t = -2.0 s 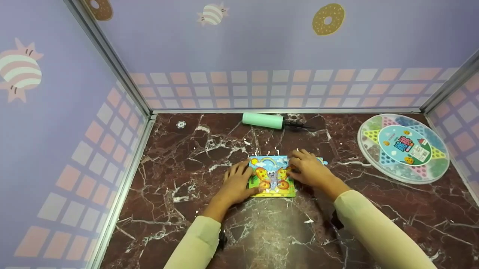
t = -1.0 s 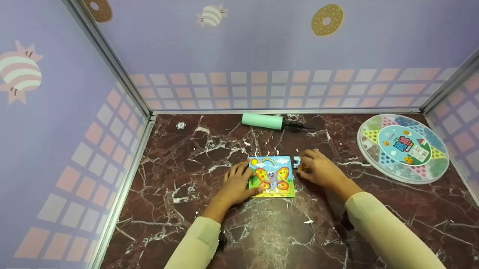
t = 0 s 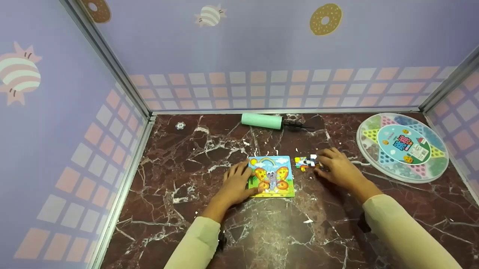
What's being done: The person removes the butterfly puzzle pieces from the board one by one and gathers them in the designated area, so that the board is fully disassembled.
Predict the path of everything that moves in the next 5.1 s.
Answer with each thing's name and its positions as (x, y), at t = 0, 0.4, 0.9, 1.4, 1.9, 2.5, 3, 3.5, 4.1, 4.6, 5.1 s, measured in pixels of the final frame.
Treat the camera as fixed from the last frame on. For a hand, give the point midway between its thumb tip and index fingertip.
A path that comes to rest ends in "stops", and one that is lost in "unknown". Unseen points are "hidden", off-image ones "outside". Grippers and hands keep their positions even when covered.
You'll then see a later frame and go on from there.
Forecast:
blue sky corner puzzle piece with cloud: (315, 160) (324, 160) (331, 161) stops
right hand: (313, 163) (321, 163) (328, 164) (328, 164) (327, 165) (327, 165) (327, 165) (326, 165) (319, 159) (295, 161) (276, 168)

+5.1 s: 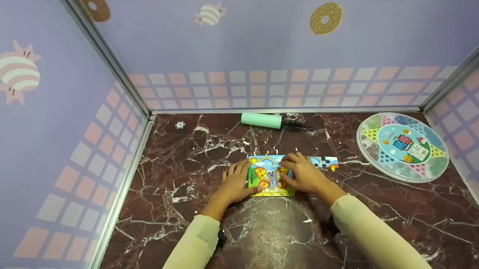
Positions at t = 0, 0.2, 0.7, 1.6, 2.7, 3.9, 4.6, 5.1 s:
right hand: (276, 167) (269, 169) (256, 173) (252, 174) (252, 174) (251, 177) (252, 176) (253, 174)

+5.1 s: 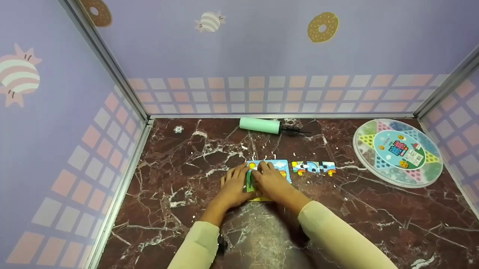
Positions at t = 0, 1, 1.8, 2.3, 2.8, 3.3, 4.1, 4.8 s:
green puzzle piece with yellow butterfly wing: (250, 181) (259, 178) (269, 177) (281, 178) (291, 177) (299, 178) (300, 179) (304, 179)
right hand: (251, 178) (258, 178) (266, 175) (277, 174) (287, 175) (294, 176) (294, 177) (291, 174)

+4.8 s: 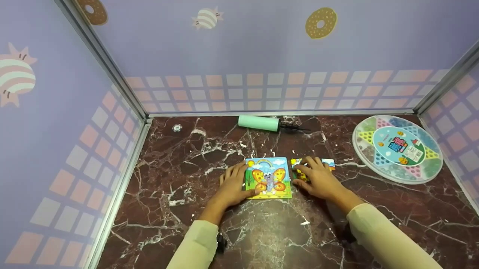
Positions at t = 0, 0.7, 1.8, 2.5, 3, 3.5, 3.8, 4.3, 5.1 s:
right hand: (290, 172) (279, 173) (267, 173) (263, 172) (261, 171) stops

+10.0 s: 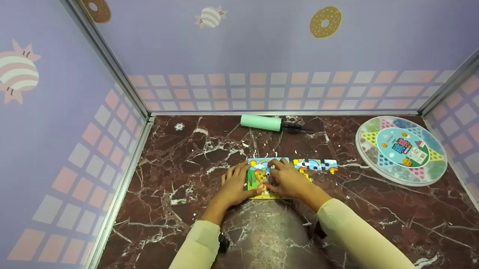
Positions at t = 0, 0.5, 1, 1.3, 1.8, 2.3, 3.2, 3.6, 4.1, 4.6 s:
puzzle piece with purple butterfly body: (272, 179) (275, 179) (283, 179) (289, 180) (301, 179) (315, 180) (322, 182) stops
right hand: (267, 181) (269, 181) (275, 179) (279, 179) (292, 179) (306, 180) (314, 182) stops

